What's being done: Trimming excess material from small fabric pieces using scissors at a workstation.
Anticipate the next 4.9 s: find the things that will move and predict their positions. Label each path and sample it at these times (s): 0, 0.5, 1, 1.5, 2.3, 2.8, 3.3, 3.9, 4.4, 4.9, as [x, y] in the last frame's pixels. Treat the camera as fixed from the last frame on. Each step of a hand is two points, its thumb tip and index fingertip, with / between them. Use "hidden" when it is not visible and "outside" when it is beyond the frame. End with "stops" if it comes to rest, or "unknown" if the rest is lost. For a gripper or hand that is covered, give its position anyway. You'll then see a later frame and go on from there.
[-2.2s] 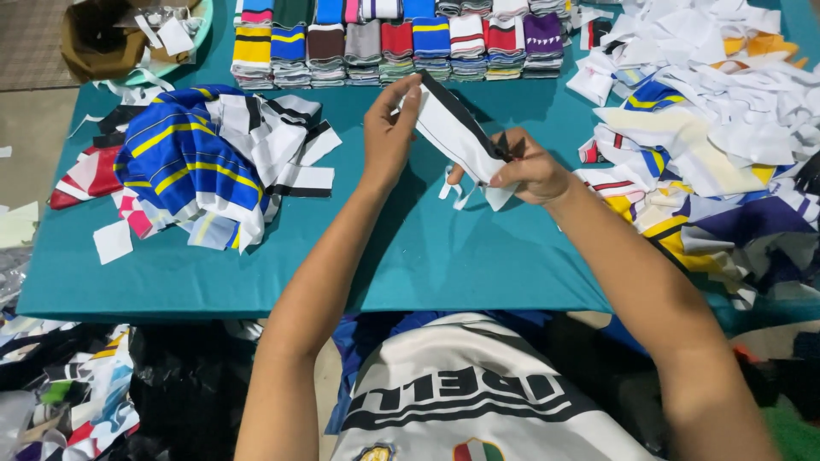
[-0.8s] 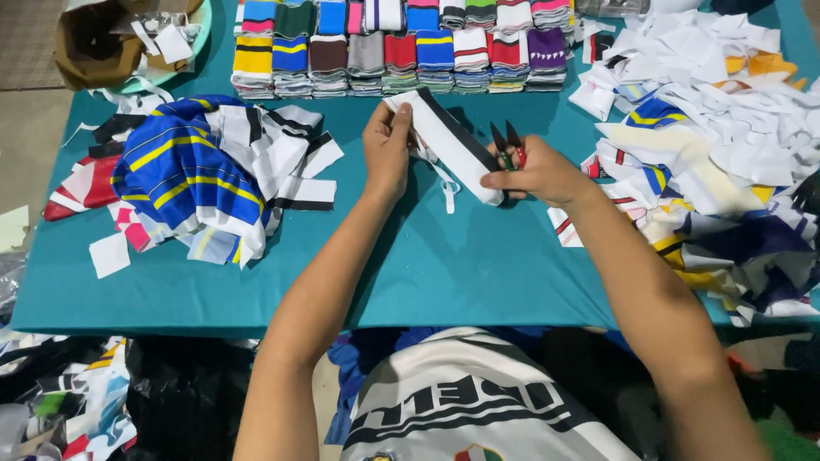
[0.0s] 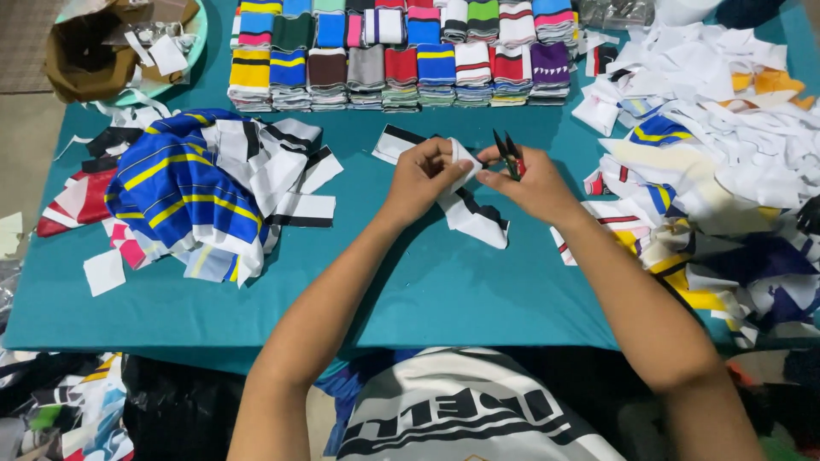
white fabric strip with black edge: [461, 186] [463, 184] [463, 183] [464, 187] [471, 157] [469, 130] [471, 136] [471, 139] [483, 162] [483, 154]
red-handled thread snips: [510, 158] [504, 153] [516, 142] [515, 140] [508, 139] [526, 135] [508, 131] [512, 131] [514, 130] [528, 119]
left hand: [472, 164]/[467, 161] [469, 162]/[467, 160] [469, 160]/[469, 109] [473, 155]/[482, 141] [450, 131]/[456, 111] [413, 110]/[419, 102] [472, 143]/[479, 109] [452, 130]/[453, 114] [468, 142]/[473, 108] [464, 137]/[479, 113]
right hand: [479, 173]/[479, 156] [475, 170]/[479, 161] [483, 163]/[482, 145] [477, 157]/[480, 137] [468, 160]/[483, 159] [505, 145]/[504, 150] [480, 137]/[488, 126] [474, 136]/[482, 142] [479, 149]/[472, 123] [493, 128]/[496, 123]

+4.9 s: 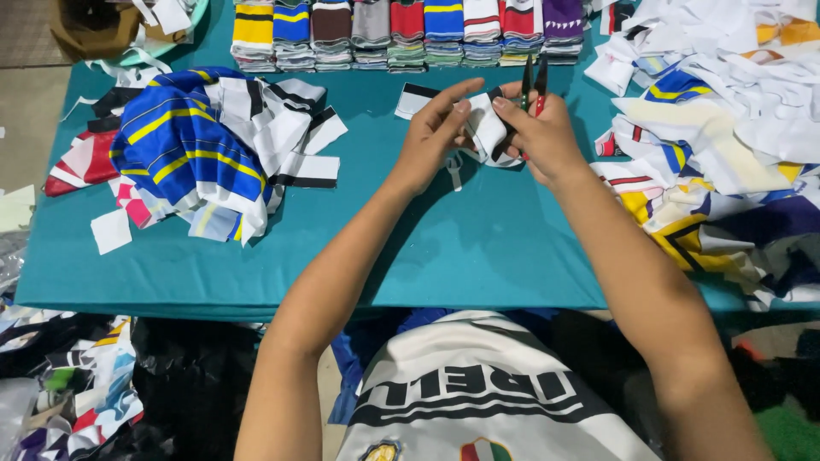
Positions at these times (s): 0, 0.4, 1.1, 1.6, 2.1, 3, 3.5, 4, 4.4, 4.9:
white fabric strip with black edge: [486, 125] [483, 124] [454, 89] [454, 88] [451, 80] [448, 80] [457, 82] stops
red-handled thread snips: [533, 90] [529, 90] [507, 102] [484, 110] [490, 129] [484, 134] [483, 134] [479, 134] [480, 130] [474, 128]
left hand: [466, 106]/[482, 82] [476, 122]/[478, 88] [461, 111]/[445, 49] [461, 114]/[445, 48] [460, 110]/[440, 43] [466, 119]/[437, 38] [469, 128]/[452, 46] [470, 124]/[450, 43] [468, 122]/[443, 41] [474, 130]/[453, 46]
right hand: [496, 99]/[500, 94] [492, 100]/[495, 94] [515, 87]/[484, 111] [492, 108]/[478, 110] [497, 120]/[474, 134] [490, 120]/[473, 148] [487, 122]/[471, 150] [477, 123]/[476, 147] [482, 119]/[479, 141] [481, 122]/[475, 139]

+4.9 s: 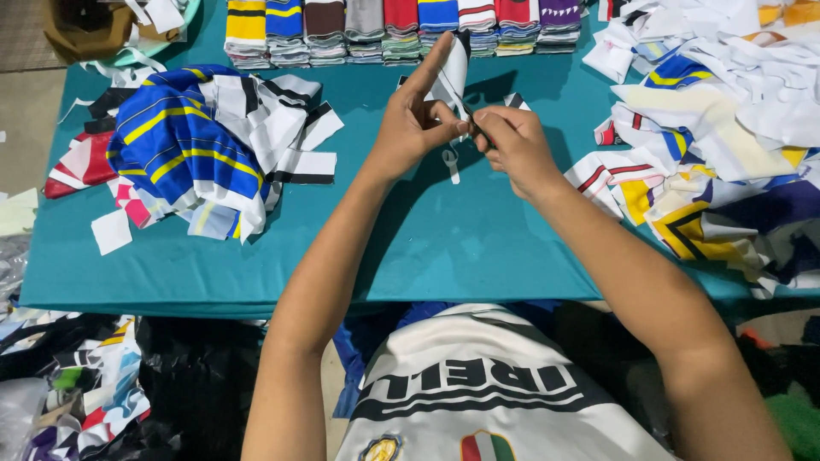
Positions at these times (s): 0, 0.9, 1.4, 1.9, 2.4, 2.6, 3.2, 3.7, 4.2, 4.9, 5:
white fabric strip with black edge: [452, 77] [454, 78] [458, 77] [459, 79] [459, 82] [452, 80] [458, 81] [464, 84] stops
red-handled thread snips: [470, 122] [478, 124] [480, 126] [480, 126] [479, 125] [479, 122] [482, 121] stops
left hand: [470, 124]/[446, 38] [469, 130]/[448, 41] [471, 132]/[450, 40] [472, 133]/[452, 42] [472, 135]/[457, 45] [471, 133]/[451, 42] [474, 137]/[457, 46] [476, 145]/[462, 50] [479, 150]/[470, 53] stops

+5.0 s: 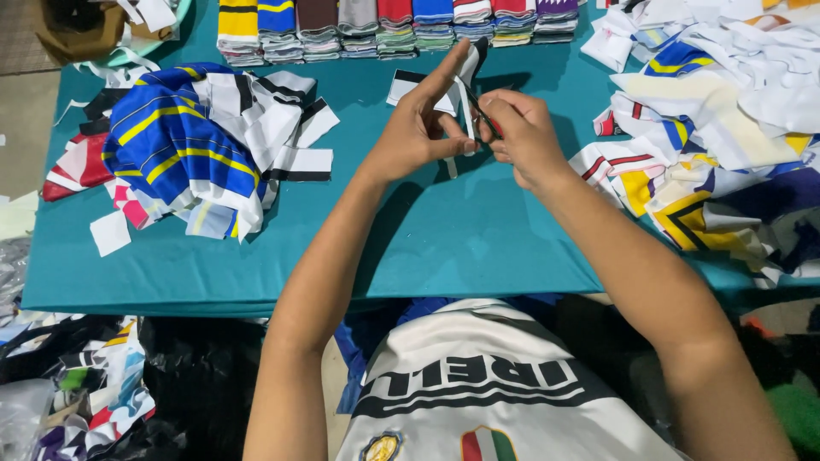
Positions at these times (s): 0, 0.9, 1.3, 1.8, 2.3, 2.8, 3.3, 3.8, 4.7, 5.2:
white fabric strip with black edge: [464, 79] [461, 81] [472, 101] [438, 131] [488, 125] [493, 126] [480, 111] [483, 110] [495, 128] [471, 97]
red-handled thread snips: [483, 115] [542, 59] [503, 93] [494, 120] [519, 80] [519, 82] [517, 80] [519, 73] stops
left hand: [475, 144]/[464, 45] [468, 141]/[446, 29] [467, 112]/[465, 55] [380, 45]/[376, 31] [483, 127]/[487, 128] [497, 129]/[489, 112] [485, 99]/[476, 100] [476, 97]/[470, 103] [478, 106]/[491, 92] [454, 88]/[456, 64]
right hand: [483, 100]/[478, 115] [510, 61]/[518, 66] [455, 117]/[475, 110] [457, 154]/[482, 151] [480, 92]/[488, 96] [470, 91]/[492, 105] [481, 87]/[479, 96] [484, 87]/[479, 86] [480, 95]/[484, 104] [490, 74]/[492, 64]

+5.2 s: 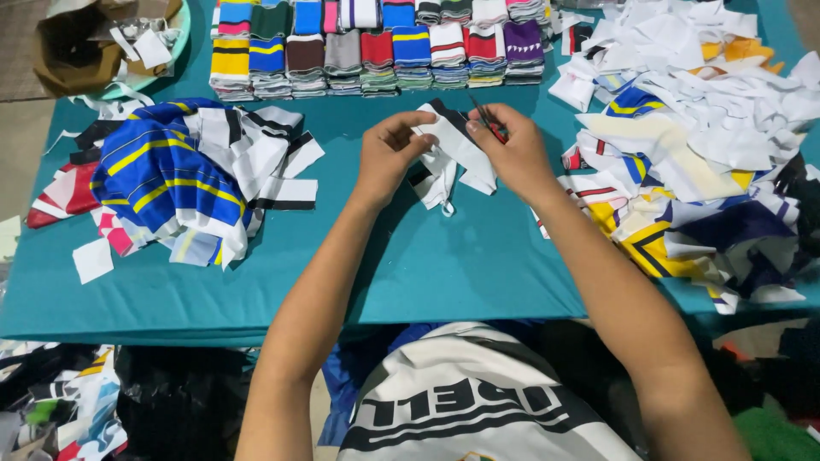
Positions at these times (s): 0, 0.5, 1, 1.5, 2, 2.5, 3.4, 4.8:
white fabric strip with black edge: [451, 143] [451, 148] [458, 152] [419, 118] [423, 130] [427, 124] [423, 119] [433, 119]
red-handled thread snips: [489, 122] [493, 120] [491, 113] [455, 147] [449, 149] [457, 160] [456, 160] [449, 159]
left hand: [435, 136]/[436, 115] [454, 162]/[444, 102] [450, 152]/[451, 121] [424, 130]/[407, 80] [416, 131]/[425, 95] [427, 133]/[426, 91] [428, 139]/[415, 84] [440, 146]/[425, 87]
right hand: [467, 124]/[469, 114] [460, 132]/[471, 127] [465, 118]/[470, 119] [462, 136]/[445, 163] [460, 141]/[444, 162] [460, 150]/[446, 174] [460, 154]/[448, 177] [451, 150]/[446, 172]

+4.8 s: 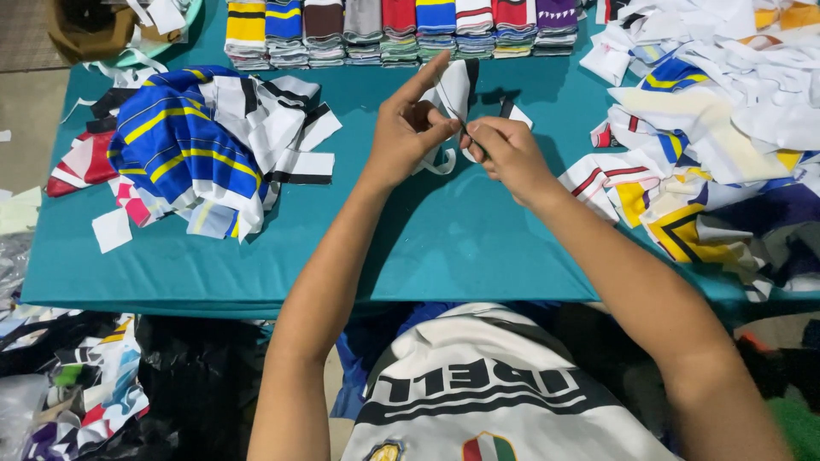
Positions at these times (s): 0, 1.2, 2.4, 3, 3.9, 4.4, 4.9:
white fabric strip with black edge: [452, 92] [454, 88] [463, 90] [464, 88] [475, 100] [475, 102] [445, 79]
red-handled thread snips: [468, 136] [476, 138] [479, 135] [480, 133] [486, 133] [483, 134] [497, 120]
left hand: [459, 122]/[445, 57] [463, 123]/[442, 52] [472, 134]/[456, 59] [471, 134]/[455, 59] [482, 149]/[477, 69] [482, 147]/[474, 67] [442, 109]/[413, 30]
right hand: [470, 125]/[464, 149] [473, 123]/[469, 149] [476, 118]/[478, 144] [479, 117]/[485, 143] [483, 113]/[488, 141] [480, 115]/[489, 143] [462, 132]/[480, 99]

